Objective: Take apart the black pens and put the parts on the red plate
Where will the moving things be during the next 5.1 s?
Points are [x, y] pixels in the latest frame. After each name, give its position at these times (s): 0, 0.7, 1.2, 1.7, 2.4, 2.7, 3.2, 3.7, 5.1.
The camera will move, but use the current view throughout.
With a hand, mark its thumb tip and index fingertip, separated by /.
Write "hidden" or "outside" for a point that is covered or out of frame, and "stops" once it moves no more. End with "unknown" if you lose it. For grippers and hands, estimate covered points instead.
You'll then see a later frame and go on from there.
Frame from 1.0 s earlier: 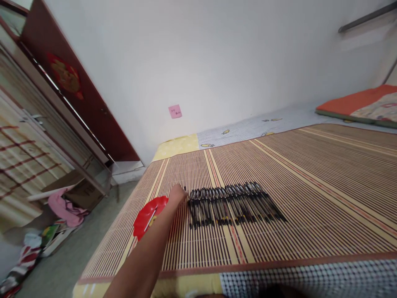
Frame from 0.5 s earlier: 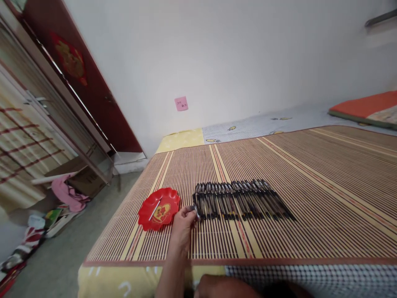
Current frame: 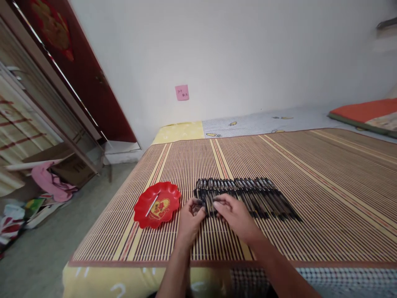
black pen barrel: hidden [192, 198] [192, 198] hidden hidden hidden [194, 202] [192, 203] [190, 213]
clear and black pen cap: [218, 199] [223, 215] [225, 216] [226, 215] [226, 216] [227, 217] [225, 217] [225, 219] hidden
left hand: [208, 208]/[203, 205] [198, 202]/[194, 198] [196, 201]/[192, 197] [192, 201]/[193, 200] [196, 200]/[191, 199] [195, 199]/[192, 199] [197, 204]/[192, 200] [194, 213]/[190, 208] [190, 216]/[190, 213]
right hand: [213, 206]/[213, 205] [217, 203]/[218, 208] [218, 203]/[219, 210] [219, 203]/[220, 210] [218, 204]/[220, 211] [218, 204]/[220, 211] [217, 205]/[219, 212] [217, 206]/[219, 213] [194, 191]/[190, 192]

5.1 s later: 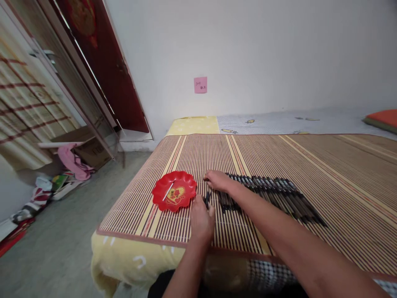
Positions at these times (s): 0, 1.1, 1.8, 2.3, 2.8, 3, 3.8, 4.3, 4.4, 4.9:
black pen barrel: [207, 201] [231, 207] [229, 216] [230, 216] [236, 212] [237, 211] [237, 212] [239, 221] [238, 222] [232, 220]
clear and black pen cap: hidden [258, 191] [252, 195] [276, 191] [308, 186] [305, 185] [305, 184] [285, 187] [274, 189] [254, 196]
pen refill with black tip section: hidden [245, 194] [239, 200] [246, 198] [270, 189] [270, 189] [269, 190] [261, 193] [255, 193] [239, 199]
left hand: [206, 205]/[206, 202] [237, 207]/[231, 205] [235, 207]/[230, 203] [237, 206]/[231, 202] [244, 213]/[241, 211] [244, 212]/[242, 210] [244, 214]/[241, 212] [244, 214]/[247, 216] [242, 212]/[244, 214] [236, 208]/[236, 209]
right hand: [209, 182]/[204, 183] [247, 189]/[248, 188] [243, 195]/[241, 195] [249, 187]/[251, 189] [294, 175]/[296, 179] [289, 175]/[292, 179] [288, 176]/[290, 178] [269, 183]/[267, 181] [260, 186]/[257, 185] [240, 195]/[239, 196]

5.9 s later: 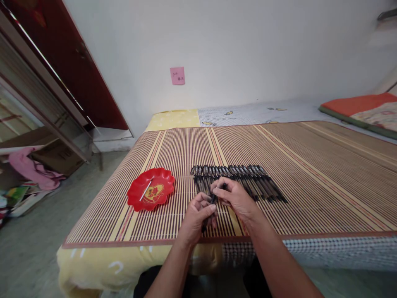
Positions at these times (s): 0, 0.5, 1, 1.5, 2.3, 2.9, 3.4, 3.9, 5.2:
black pen barrel: [208, 214] [207, 213] [207, 213] [207, 213] [210, 206] [210, 205] [207, 205] [208, 205] [211, 202]
clear and black pen cap: hidden hidden hidden hidden hidden hidden [230, 187] [231, 183] [222, 182]
left hand: [216, 205]/[209, 203] [215, 204]/[209, 203] [214, 202]/[208, 202] [215, 202]/[208, 203] [217, 201]/[208, 203] [217, 200]/[209, 204] [209, 196]/[210, 204] [210, 197]/[209, 204] [213, 198]/[212, 206]
right hand: [213, 189]/[216, 190] [212, 189]/[215, 191] [213, 188]/[214, 189] [213, 188]/[215, 190] [212, 187]/[216, 191] [211, 186]/[216, 191] [226, 175]/[223, 180] [230, 173]/[229, 173] [225, 176]/[225, 172]

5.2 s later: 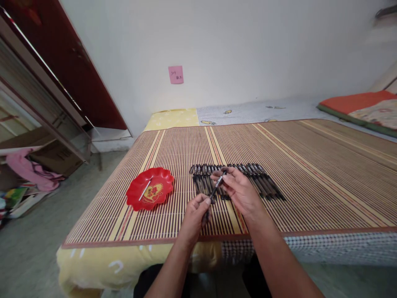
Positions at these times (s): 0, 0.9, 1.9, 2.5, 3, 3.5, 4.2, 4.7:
black pen barrel: [209, 201] [209, 201] [214, 198] [210, 198] [152, 178] [157, 179] stops
clear and black pen cap: [220, 180] [214, 188] [218, 182] [210, 182] [151, 165] [158, 168] stops
left hand: [211, 197]/[210, 204] [209, 195]/[212, 204] [215, 202]/[212, 203] [211, 199]/[210, 202] [155, 180]/[152, 182] [159, 180]/[157, 183] [228, 254]/[225, 257] unknown
right hand: [223, 175]/[223, 170] [216, 180]/[213, 180] [212, 186]/[212, 182] [237, 168]/[234, 170] [247, 163]/[247, 166] stops

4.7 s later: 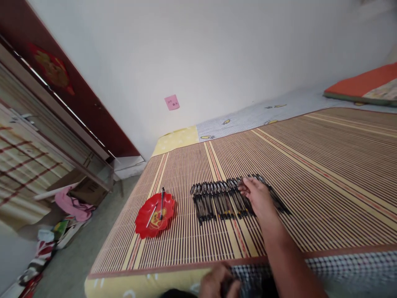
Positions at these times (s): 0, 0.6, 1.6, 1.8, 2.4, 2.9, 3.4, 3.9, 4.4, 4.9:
black pen barrel: hidden [190, 207] [188, 206] [185, 204] [191, 205] [193, 203] [191, 202] [196, 210] [206, 214] [207, 214]
pen refill with black tip section: hidden hidden hidden hidden hidden hidden hidden [200, 204] [214, 201] [221, 194]
right hand: [241, 177]/[243, 181] [240, 177]/[242, 181] [240, 177]/[242, 180] [239, 177]/[242, 180] [240, 177]/[241, 181] [241, 176]/[242, 180] [240, 176]/[242, 180] [231, 180]/[230, 182] [216, 192]/[212, 191] [222, 185]/[222, 187]

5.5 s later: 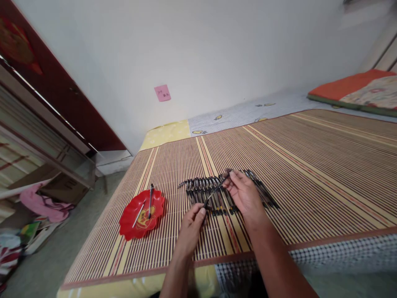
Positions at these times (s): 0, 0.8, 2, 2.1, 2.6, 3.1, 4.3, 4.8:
black pen barrel: [200, 211] [200, 213] [204, 222] stops
pen refill with black tip section: [218, 187] [219, 189] [208, 200] stops
right hand: [229, 173]/[228, 172] [228, 173]/[225, 171] [207, 196]/[206, 196] [207, 195]/[206, 195] [207, 193]/[203, 193] [208, 193]/[203, 191] [208, 194]/[202, 192] [208, 191]/[202, 192]

